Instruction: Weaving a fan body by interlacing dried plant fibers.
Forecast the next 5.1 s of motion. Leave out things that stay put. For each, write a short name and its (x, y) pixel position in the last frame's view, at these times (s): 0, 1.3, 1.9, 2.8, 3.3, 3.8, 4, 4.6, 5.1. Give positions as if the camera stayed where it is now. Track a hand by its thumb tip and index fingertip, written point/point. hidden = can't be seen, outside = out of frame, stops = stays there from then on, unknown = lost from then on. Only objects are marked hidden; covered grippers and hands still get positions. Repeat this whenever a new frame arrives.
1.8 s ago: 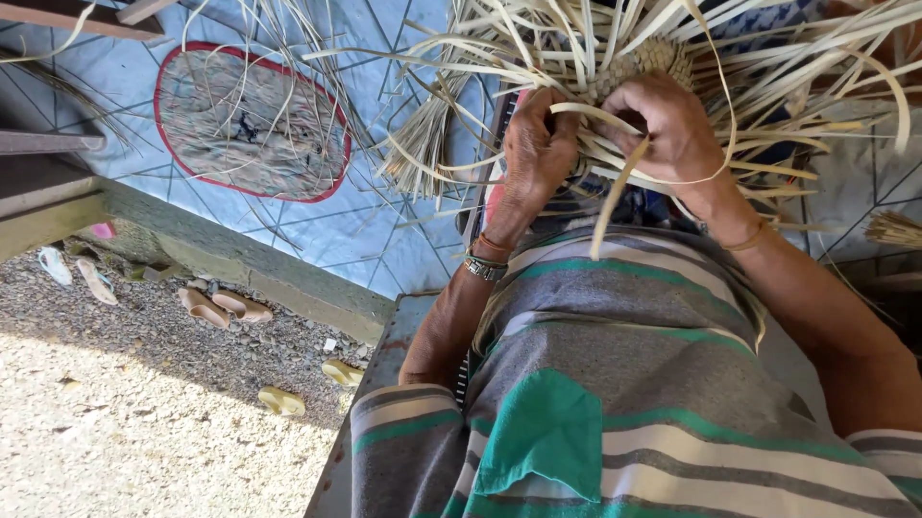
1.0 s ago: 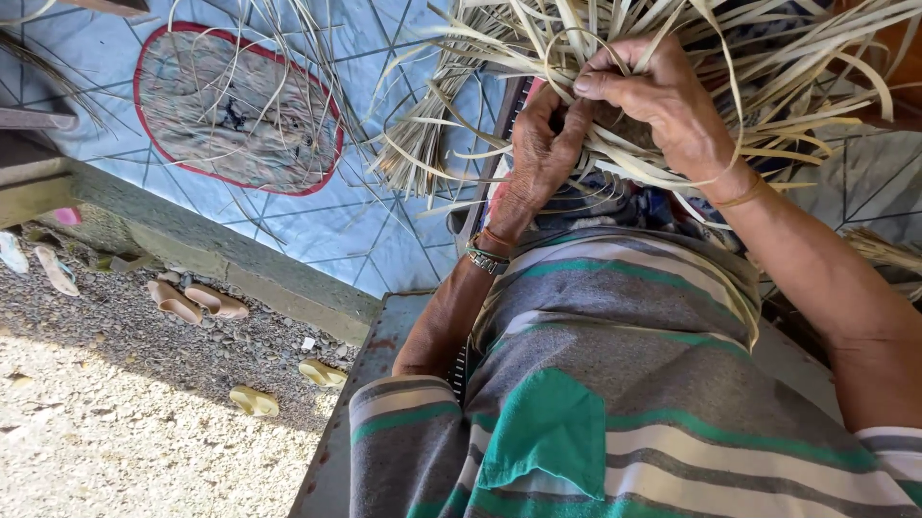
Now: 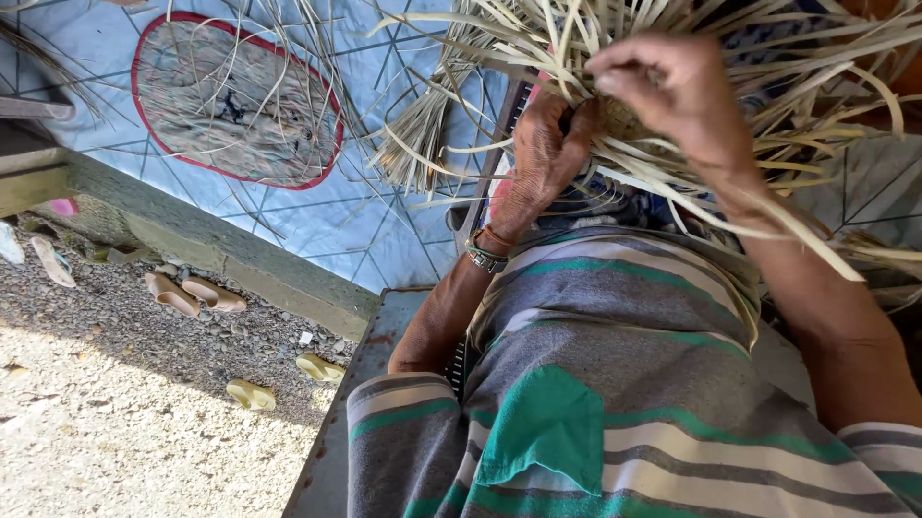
partly woven straw fan with loose fiber strips: (634, 95) (652, 89) (646, 90) (661, 91) (659, 91) (635, 103) (639, 108) (641, 106) (651, 102)
left hand: (585, 110)/(579, 121) (603, 101)/(591, 106) (592, 98)/(585, 104) (613, 133)/(580, 138) (585, 106)/(578, 109) (565, 126)/(564, 137) (558, 127)/(559, 131) (567, 131)/(577, 124) (595, 118)/(592, 130)
right hand: (605, 65)/(596, 61) (668, 67)/(653, 82) (616, 126)/(631, 117) outside outside (597, 105)/(589, 81) (586, 109)/(570, 87) (584, 115)/(591, 115) (619, 143)/(620, 131)

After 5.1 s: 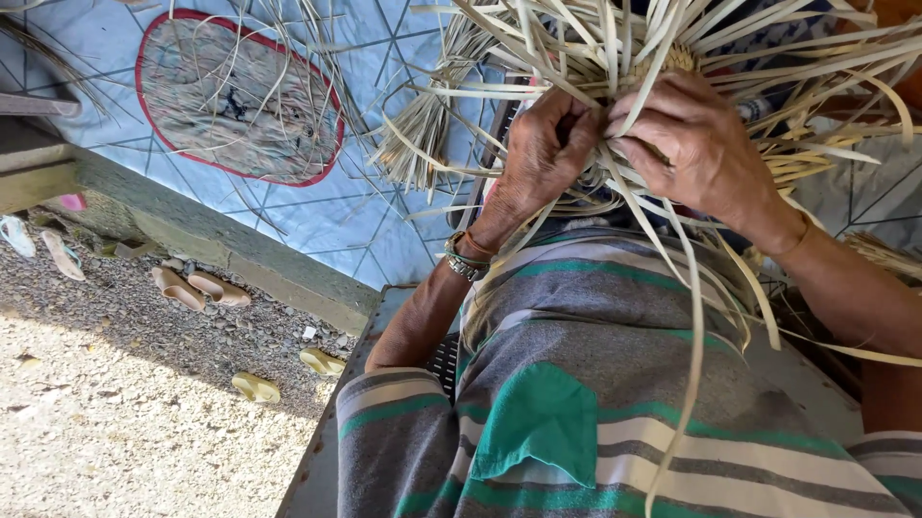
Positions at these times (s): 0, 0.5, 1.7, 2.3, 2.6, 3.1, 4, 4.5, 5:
partly woven straw fan with loose fiber strips: (648, 101) (655, 101) (670, 120) (667, 118) (657, 114) (666, 110) (693, 132) (690, 129) (662, 117)
left hand: (591, 116)/(588, 128) (596, 113)/(595, 115) (605, 117)/(621, 125) (611, 132)/(629, 130) (601, 121)/(608, 116) (611, 121)/(620, 131) (635, 145)/(648, 153) (651, 139)/(640, 148) (614, 110)/(625, 117)
right hand: (615, 141)/(617, 129) (621, 137)/(626, 126) (655, 135)/(638, 123) (667, 97)/(646, 92) (618, 97)/(616, 71) (636, 181)/(643, 177) (672, 136)/(671, 151) (716, 122)/(696, 123) (645, 93)/(637, 92)

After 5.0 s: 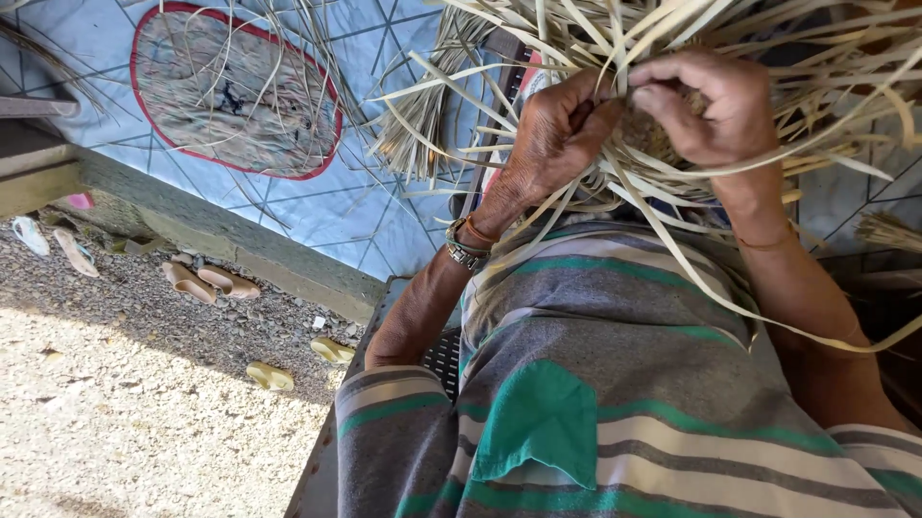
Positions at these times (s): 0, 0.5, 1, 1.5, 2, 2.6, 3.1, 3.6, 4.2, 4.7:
partly woven straw fan with loose fiber strips: (660, 109) (646, 96) (654, 97) (660, 96) (653, 99) (651, 97) (657, 97) (659, 93) stops
left hand: (609, 103)/(621, 110) (600, 105)/(587, 117) (602, 95)/(606, 109) (615, 105)/(602, 132) (610, 107)/(604, 87) (601, 105)/(599, 97) (615, 80)/(592, 116) (593, 71)/(597, 66) (588, 67)/(587, 78) (584, 55)/(593, 59)
right hand: (641, 85)/(634, 83) (597, 71)/(618, 75) (644, 138)/(650, 92) outside/(888, 155) (619, 109)/(624, 97) (615, 107)/(616, 85) (726, 94)/(726, 89) (624, 122)/(628, 119) (615, 114)/(617, 114) (606, 115)/(613, 114)

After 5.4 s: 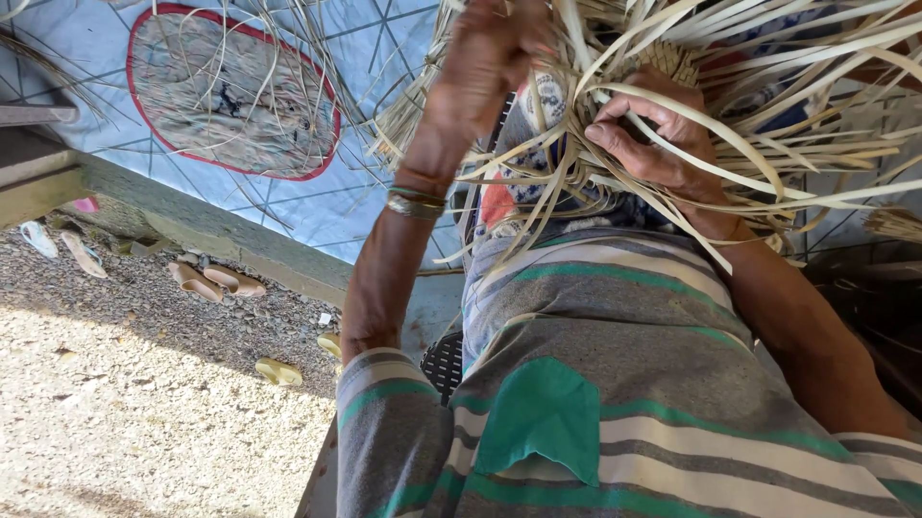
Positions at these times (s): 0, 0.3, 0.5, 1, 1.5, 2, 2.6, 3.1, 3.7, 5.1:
partly woven straw fan with loose fiber strips: (648, 101) (644, 93) (653, 101) (649, 114) (638, 97) (628, 103) (627, 109) (623, 113) (618, 127) (630, 126)
left hand: (534, 12)/(525, 22) outside (501, 80)/(504, 81) (595, 135)/(586, 143) (552, 125)/(545, 107) (549, 129)/(541, 144) (543, 129)/(559, 122) (544, 134)/(551, 134) (551, 145)/(558, 149) (566, 128)/(583, 136)
right hand: (583, 127)/(596, 123) (592, 134)/(600, 120) (615, 156)/(621, 133) (536, 250)/(529, 209) (588, 185)/(586, 157) (595, 133)/(584, 126) (569, 142)/(567, 131) (575, 155)/(588, 139) (590, 171)/(587, 170) (597, 149)/(603, 147)

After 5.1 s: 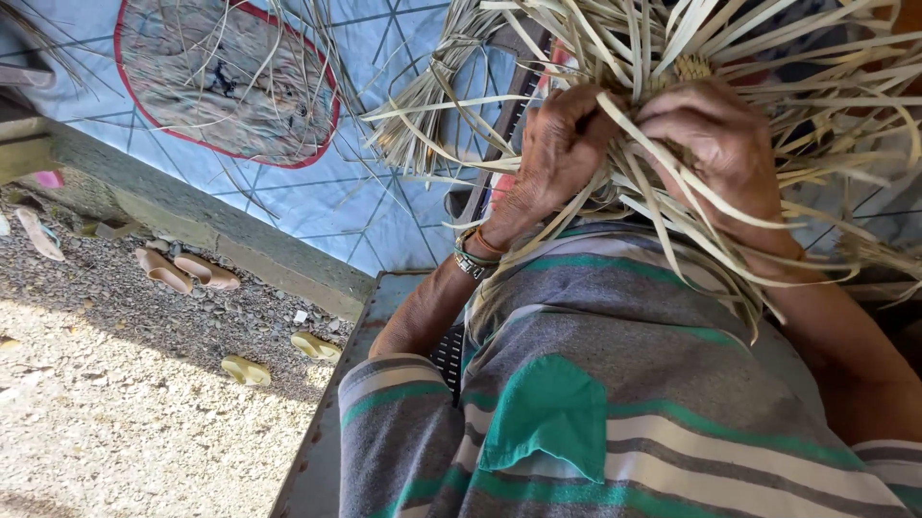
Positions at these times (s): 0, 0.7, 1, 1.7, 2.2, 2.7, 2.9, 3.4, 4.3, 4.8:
partly woven straw fan with loose fiber strips: (670, 112) (689, 124) (693, 127) (677, 108) (664, 106) (680, 105) (682, 105) (681, 103) (694, 105) (718, 111)
left hand: (605, 111)/(623, 119) (643, 121)/(647, 119) (632, 146)/(645, 124) (624, 97)/(620, 116) (606, 94)/(592, 117) (622, 83)/(598, 123) (624, 86)/(598, 139) (639, 108)/(625, 93) (646, 85)/(624, 121) (667, 86)/(668, 81)
right hand: (633, 134)/(640, 132) (676, 121)/(662, 121) (667, 117)/(658, 114) (658, 112)/(655, 94) (624, 125)/(625, 121) (644, 152)/(642, 144) (662, 148)/(651, 146) (659, 111)/(654, 87) (674, 198)/(667, 173) (773, 281)/(757, 269)

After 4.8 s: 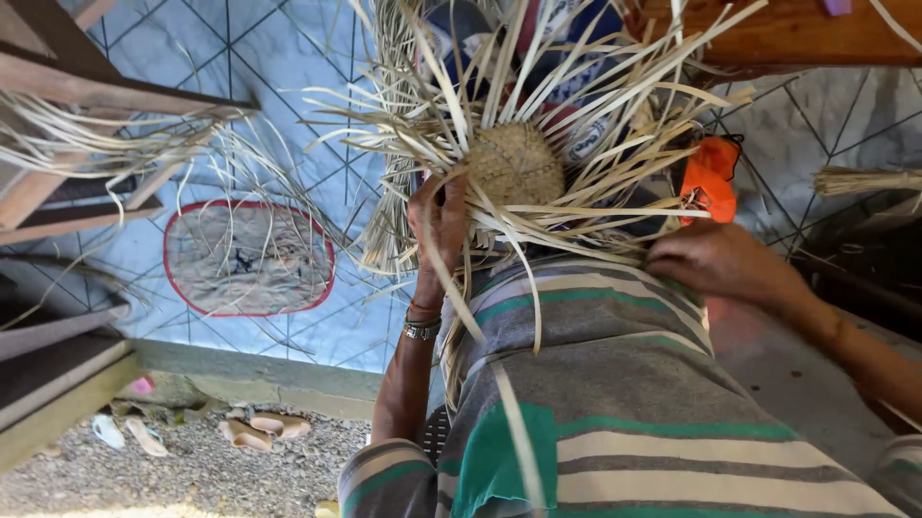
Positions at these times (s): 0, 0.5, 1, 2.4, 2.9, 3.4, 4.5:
partly woven straw fan with loose fiber strips: (513, 168) (539, 155) (535, 155) (538, 150) (514, 160) (500, 148) (521, 146)
knife with dark handle: hidden hidden hidden hidden hidden (771, 113) (743, 101)
left hand: (461, 171)/(471, 163) (497, 169)/(476, 161) (438, 141)/(449, 147) (661, 87)/(653, 83) (697, 95)/(665, 52) (663, 61)/(654, 49) (684, 39)/(664, 59)
right hand: (653, 266)/(645, 260) (802, 115)/(802, 113) (783, 73)/(763, 89) unknown

